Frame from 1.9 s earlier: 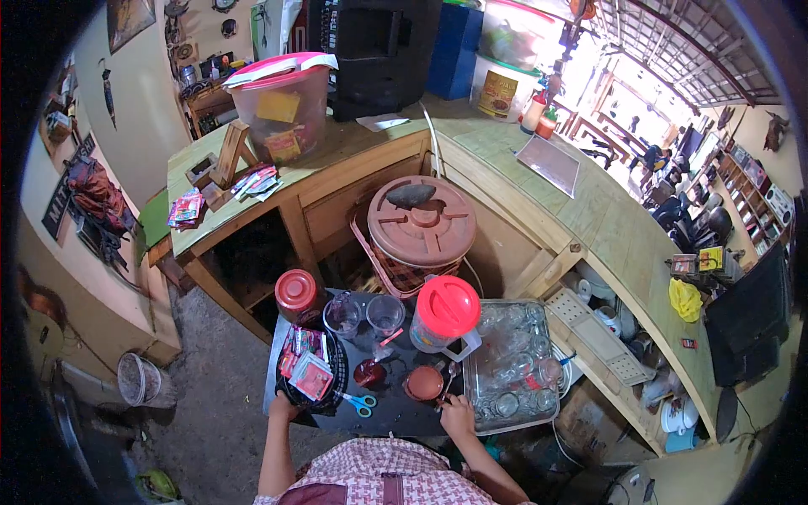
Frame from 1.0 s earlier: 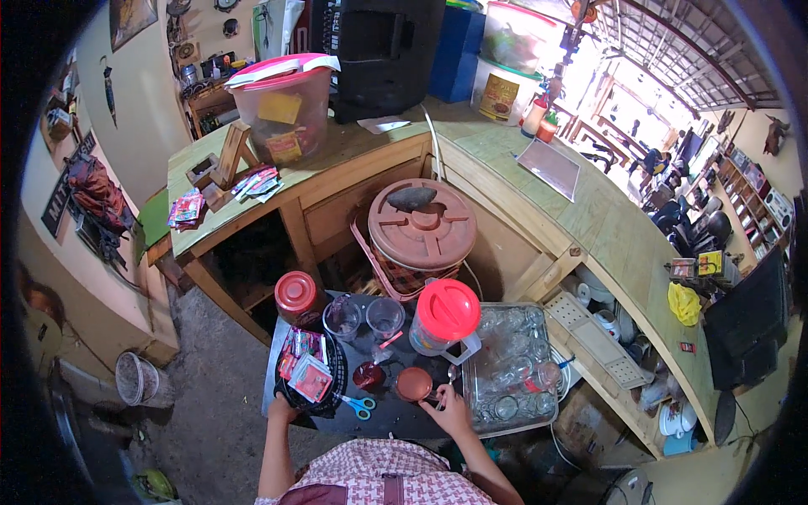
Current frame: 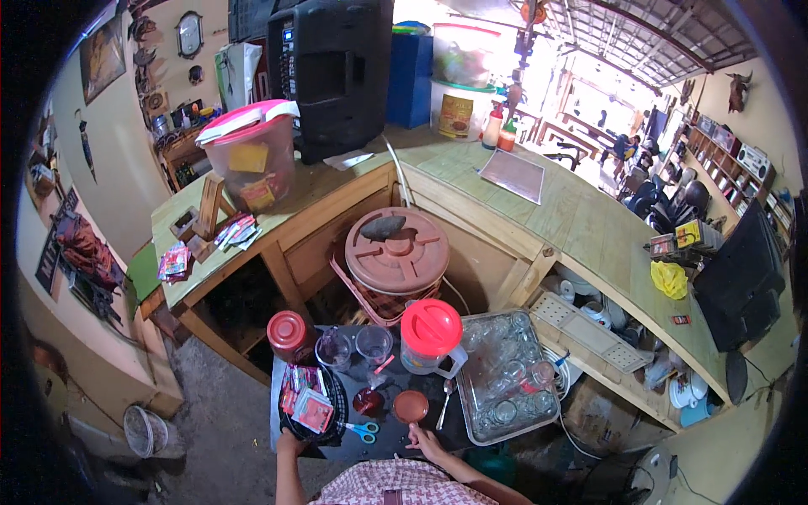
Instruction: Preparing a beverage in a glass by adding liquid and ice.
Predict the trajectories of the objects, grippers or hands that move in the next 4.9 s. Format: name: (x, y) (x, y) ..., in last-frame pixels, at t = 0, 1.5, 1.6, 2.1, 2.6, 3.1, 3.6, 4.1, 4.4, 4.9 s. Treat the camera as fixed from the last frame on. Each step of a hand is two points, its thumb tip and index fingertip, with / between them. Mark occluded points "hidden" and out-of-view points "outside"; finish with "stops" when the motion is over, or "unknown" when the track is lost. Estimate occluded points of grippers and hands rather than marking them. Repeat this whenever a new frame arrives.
glass mug of orange drink: (410, 407) (575, 348) (587, 315) (612, 241) (608, 241) (608, 233) stops
clear glass mug: (501, 384) (501, 384) (501, 384) (501, 384) (501, 384) (501, 384) (501, 384) (501, 384) (501, 384) (506, 364)
left hand: (311, 442)/(285, 432) (364, 435)/(342, 413) (369, 434)/(347, 413) (390, 426)/(367, 407) (414, 416)/(391, 401) (426, 418)/(404, 407) (423, 441)/(405, 434) (416, 445)/(399, 439) (407, 442)/(392, 436) (405, 444)/(390, 437)
right hand: (413, 423)/(412, 438) (581, 368)/(566, 397) (595, 330)/(581, 360) (611, 240)/(605, 261) (607, 239)/(601, 258) (607, 233)/(595, 253) (584, 270)/(579, 278) (488, 378)/(514, 360) (483, 377)/(510, 359) (491, 368)/(516, 355)

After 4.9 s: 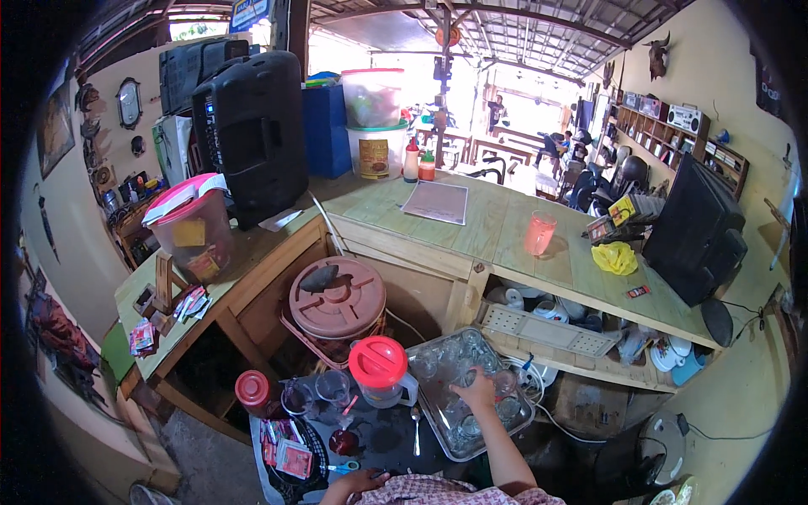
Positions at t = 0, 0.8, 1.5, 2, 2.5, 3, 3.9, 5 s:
metal spoon: (417, 428) (417, 428) (417, 428) (417, 428) (417, 431) (418, 428) (418, 433) (374, 416)
clear glass mug: (466, 381) (394, 446) (386, 442) (386, 438) (378, 436) stops
plastic bag of red syrup: (343, 442) (343, 442) (343, 442) (343, 442) (343, 442) (346, 445) (317, 429) (357, 441)
left hand: (390, 476)/(377, 472) (385, 453)/(382, 443) (397, 463)/(383, 428) (396, 457)/(382, 424) (367, 439)/(346, 412) (345, 466)/(340, 437) (310, 423)/(311, 417) (368, 435)/(366, 443)
right hand: (452, 389)/(475, 371) (401, 467)/(415, 435) (391, 458)/(390, 434) (393, 456)/(393, 429) (420, 436)/(417, 419) (421, 441)/(419, 430) (447, 450)/(437, 440) (404, 421)/(403, 416)

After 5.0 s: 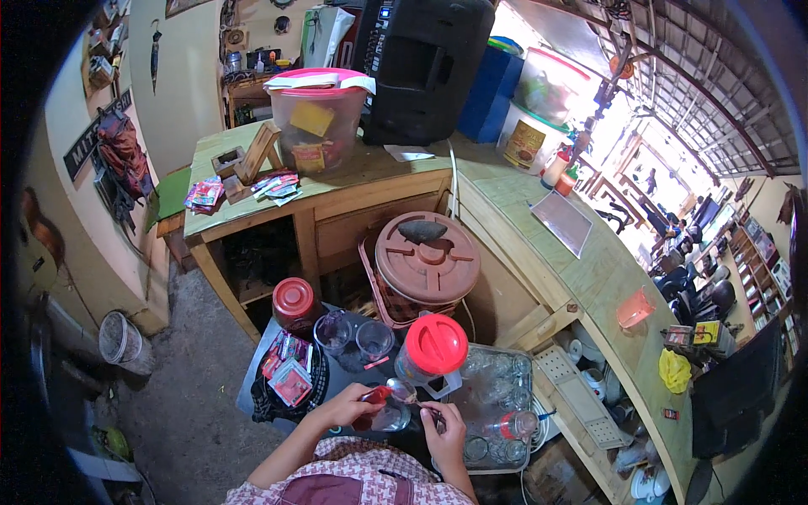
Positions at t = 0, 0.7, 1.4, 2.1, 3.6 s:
plastic bag of red syrup: (369, 405) (360, 416) stops
left hand: (383, 406)/(376, 411) (378, 400)/(367, 421) (380, 403)/(366, 424) stops

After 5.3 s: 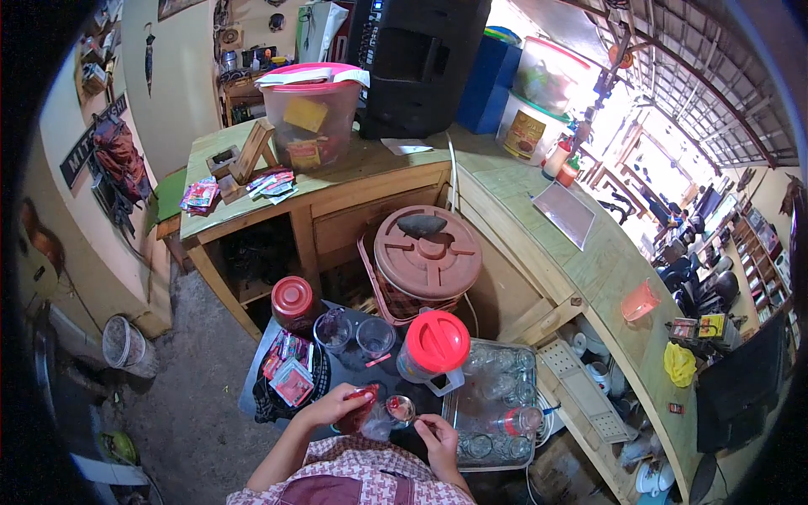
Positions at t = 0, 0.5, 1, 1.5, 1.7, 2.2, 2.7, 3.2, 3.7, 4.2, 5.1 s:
metal spoon: (408, 412) (410, 409) (412, 407) (415, 409) (416, 410) (414, 419) (418, 425) (452, 420) (429, 422) (423, 420) (419, 417)
clear glass mug: (395, 415) (395, 415) (395, 415) (395, 415) (395, 415) (395, 415) (393, 419) (406, 414) (414, 418) (414, 410) (406, 408)
plastic bag of red syrup: (357, 409) (350, 380) (352, 385) stops
left hand: (373, 399)/(362, 415) (359, 392)/(353, 379) (363, 396)/(358, 380) (354, 394)/(348, 384) (354, 393)/(349, 386) (362, 415)/(357, 402) (388, 432)/(365, 424) (384, 432)/(364, 428) (388, 435)/(389, 433) stops

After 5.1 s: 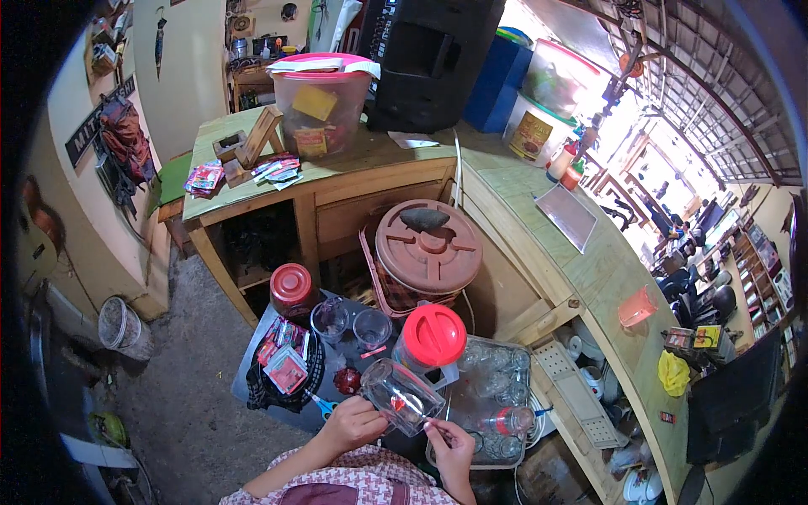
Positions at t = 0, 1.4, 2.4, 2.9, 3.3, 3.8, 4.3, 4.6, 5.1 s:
metal spoon: (412, 410) (425, 409) (420, 414) (417, 411) (407, 421) (400, 422) (395, 424) (392, 423) (388, 418)
clear glass mug: (401, 396) (411, 401) (403, 395) (402, 400) (399, 401) (395, 414) (386, 419) (380, 417) (379, 415)
left hand: (380, 428)/(380, 425) (389, 428)/(393, 424) (379, 422)/(379, 421) (383, 427)/(382, 426) (378, 426)/(376, 423) (381, 430)/(361, 420) stops
right hand: (428, 426)/(428, 420) (442, 428)/(445, 421) (436, 428)/(438, 422) (435, 423)/(436, 418) (425, 425)/(424, 421) (418, 429)/(420, 425) (410, 431)/(412, 428) (407, 429)/(408, 426) (401, 427)/(404, 423)

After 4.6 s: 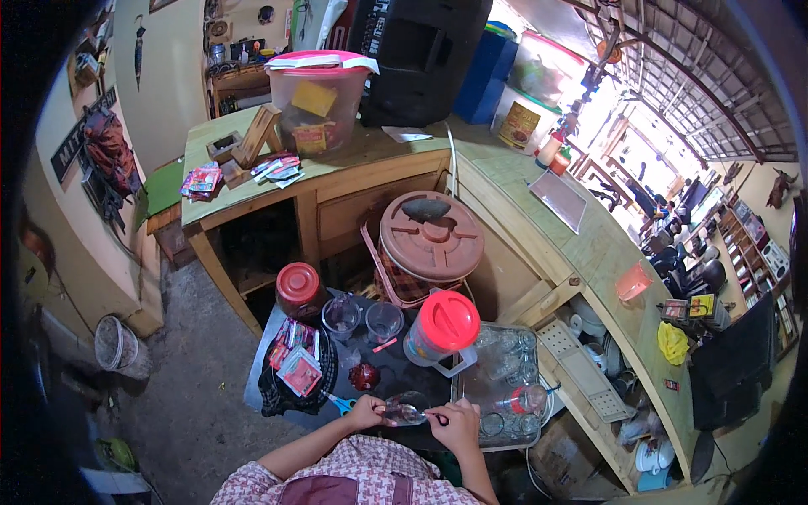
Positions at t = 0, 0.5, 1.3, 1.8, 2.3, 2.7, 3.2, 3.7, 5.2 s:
metal spoon: (414, 413) (409, 409) (417, 403) (417, 400) (412, 397) (420, 385) (404, 380) (401, 381) (426, 383)
plastic bag of red syrup: (364, 376) (364, 376) (367, 377) (363, 369) (369, 381) (377, 384) (377, 381) (380, 383) (364, 375)
left hand: (396, 425)/(374, 416) (395, 421)/(374, 416) (371, 388)/(359, 368) (363, 377)/(360, 366) (361, 376)/(369, 369) (370, 379)/(381, 377) (368, 374)/(377, 370) (372, 378)/(375, 371) (363, 380)/(354, 366)
right hand: (429, 418)/(430, 415) (424, 416)/(426, 412) (431, 412)/(434, 408) (431, 411)/(434, 406) (425, 408)/(427, 402) (433, 396)/(436, 391) (414, 390)/(417, 385) (410, 395)/(410, 390) (434, 398)/(432, 395)

